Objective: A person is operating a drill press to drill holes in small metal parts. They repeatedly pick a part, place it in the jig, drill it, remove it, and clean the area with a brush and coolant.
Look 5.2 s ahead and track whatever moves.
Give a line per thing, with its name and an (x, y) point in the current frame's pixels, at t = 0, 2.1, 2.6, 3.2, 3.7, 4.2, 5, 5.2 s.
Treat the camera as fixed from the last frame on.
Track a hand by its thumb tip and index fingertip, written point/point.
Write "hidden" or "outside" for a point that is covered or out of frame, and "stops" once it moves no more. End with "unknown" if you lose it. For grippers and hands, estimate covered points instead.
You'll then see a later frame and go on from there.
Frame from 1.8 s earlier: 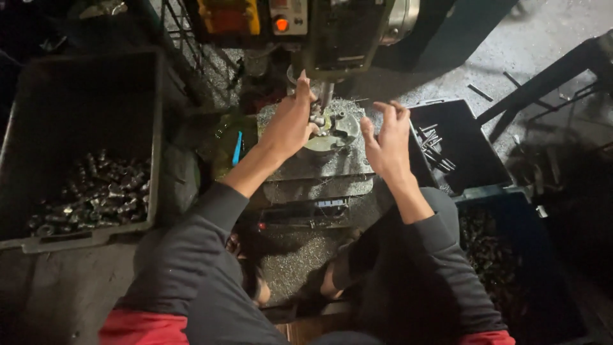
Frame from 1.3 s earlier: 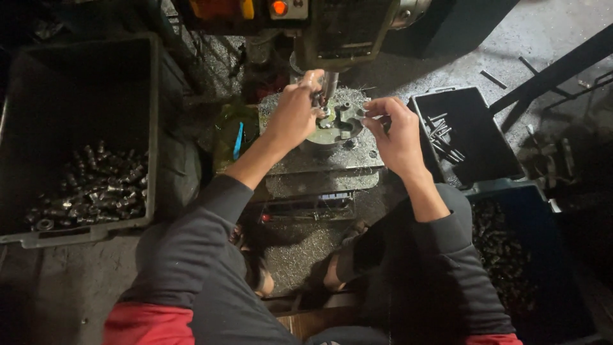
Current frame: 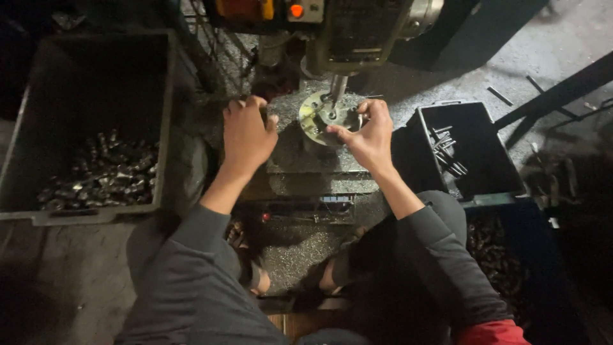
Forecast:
blue toothbrush: hidden (311, 117) (319, 116) (242, 116) (226, 121) (240, 124) (238, 130) (238, 132)
drill press feed lever: hidden hidden outside (429, 64) (418, 71) stops
thin metal pin: hidden hidden hidden hidden (398, 121) (336, 146) (327, 170) (336, 170)
left hand: (275, 120)/(261, 110) (303, 143)/(306, 121) (312, 144)/(313, 118) (243, 153)/(242, 128) (234, 149)/(227, 131) (242, 143)/(228, 127) (248, 138)/(214, 117) (248, 131)/(218, 111)

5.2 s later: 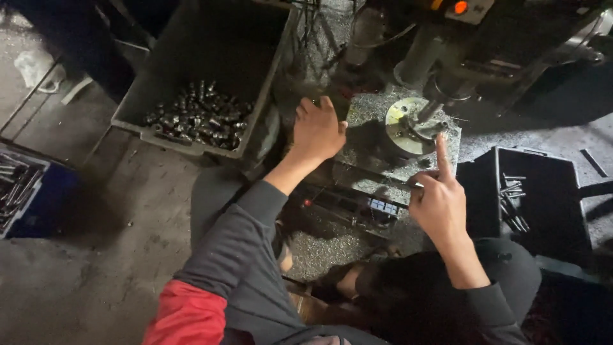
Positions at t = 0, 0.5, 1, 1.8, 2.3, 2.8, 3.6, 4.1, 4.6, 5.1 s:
curved metal jig locking plate: (428, 127) (428, 127) (428, 127) (428, 127) (428, 127) (428, 127) (428, 127) (442, 144) stops
small metal part: hidden hidden hidden hidden hidden hidden hidden (420, 131) (416, 148) (457, 198)
small metal part: hidden hidden hidden (223, 59) (354, 138) hidden hidden hidden hidden hidden
thin metal pin: (417, 186) (416, 183) (412, 184) (420, 181) hidden hidden hidden (421, 168) (409, 205) hidden
left hand: (340, 123)/(319, 97) (237, 57)/(248, 42) (209, 91)/(205, 87) (210, 43)/(214, 41) (352, 133)/(367, 139) (378, 145)/(422, 146) (393, 130)/(412, 125) (422, 142)/(423, 128) (419, 162)/(416, 150) (448, 209)/(474, 196)
right hand: (422, 186)/(412, 183) (425, 184)/(411, 182) (421, 186)/(409, 179) (429, 184)/(414, 181) (435, 183)/(427, 175) (435, 167)/(442, 134) (439, 191)/(444, 171) (426, 186)/(444, 175) (422, 217)/(425, 208) (415, 199)/(423, 177)

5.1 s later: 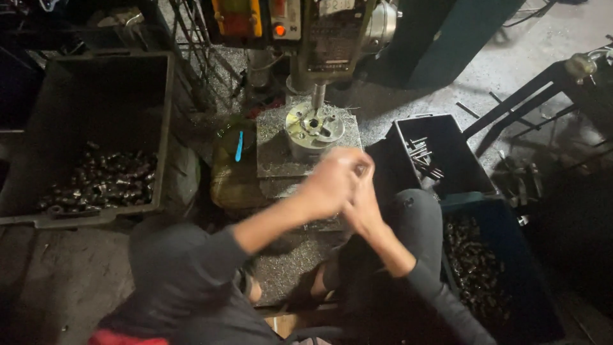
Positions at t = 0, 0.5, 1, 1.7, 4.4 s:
blue toothbrush: (239, 146) (239, 146) (239, 146) (239, 146) (306, 137)
small metal part: hidden (275, 116) (316, 124) (320, 131) hidden
left hand: (356, 180)/(371, 162) (278, 118)/(277, 94) (316, 130)/(317, 97) (323, 130)/(320, 116) (300, 163)/(305, 134)
right hand: (329, 181)/(331, 162) (327, 134)/(342, 105) (331, 161)/(334, 160) (348, 143)/(354, 127) (473, 115)/(507, 62)

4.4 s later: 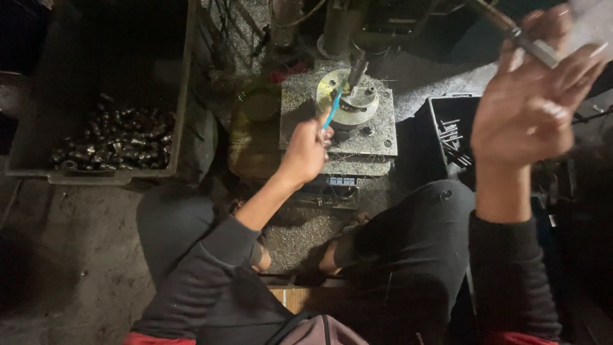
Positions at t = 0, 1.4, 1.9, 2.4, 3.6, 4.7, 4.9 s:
blue toothbrush: (332, 109) (255, 112) stops
drill press feed lever: (512, 31) (460, 63) (460, 63) (460, 63) (460, 63) hidden hidden
thin metal pin: hidden (391, 141) (381, 142) (374, 142) hidden hidden hidden
left hand: (322, 137)/(330, 105) (254, 105)/(246, 104) (138, 86)/(131, 51) (90, 135)/(73, 127) (107, 129)/(109, 116) (114, 139)/(104, 128) (109, 140)/(106, 129)
right hand: (539, 103)/(594, 39) (388, 145)/(385, 135) (381, 150)/(380, 140) (374, 149)/(369, 140) (351, 150)/(353, 131) (289, 164)/(303, 125) (294, 164)/(305, 130)

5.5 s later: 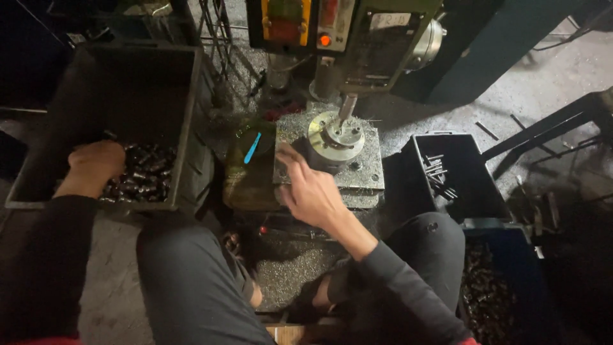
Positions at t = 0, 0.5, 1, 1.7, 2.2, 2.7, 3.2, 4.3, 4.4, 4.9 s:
curved metal jig locking plate: (344, 133) (344, 133) (358, 127) (361, 126) (361, 126) (361, 126) (361, 126) (355, 131) (352, 129) (343, 130)
small metal part: hidden hidden hidden (343, 120) (520, 250) hidden hidden hidden hidden hidden
small metal part: hidden (228, 112) hidden hidden hidden (292, 125) (320, 117) (340, 130) stops
thin metal pin: hidden hidden (346, 157) (355, 157) (327, 205) hidden hidden hidden hidden hidden
left hand: (113, 164)/(113, 164) (238, 104)/(239, 94) (333, 137)/(342, 117) (345, 131)/(340, 126) (481, 234)/(493, 185) (290, 130)/(297, 110) (325, 122)/(327, 107) (307, 105)/(308, 92) (291, 111)/(290, 100) (263, 153)/(238, 135)
right hand: (287, 184)/(288, 146) (327, 178)/(333, 162) (356, 176)/(363, 156) (366, 172)/(370, 157) (337, 208)/(331, 196) (335, 143)/(345, 113) (360, 137)/(365, 124) (346, 150)/(367, 129) (340, 147)/(367, 126) (324, 137)/(365, 115)

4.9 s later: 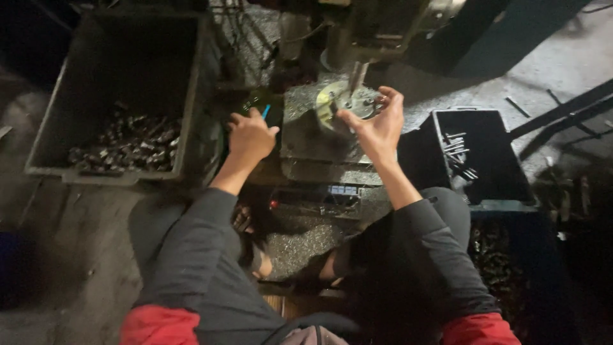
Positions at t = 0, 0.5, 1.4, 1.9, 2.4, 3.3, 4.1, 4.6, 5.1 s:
blue toothbrush: (265, 113) (261, 115) (257, 118) (330, 123) (341, 123) (324, 104) (313, 110) (332, 116) (336, 120)
left hand: (276, 130)/(250, 111) (263, 149)/(258, 125) (258, 151)/(252, 120) (336, 146)/(338, 119) (339, 146)/(342, 116) (312, 137)/(319, 116) (317, 146)/(323, 121) (327, 145)/(331, 123) (332, 142)/(338, 118)
right hand: (339, 114)/(384, 90) (385, 108)/(406, 98) (445, 66)/(451, 53) unknown

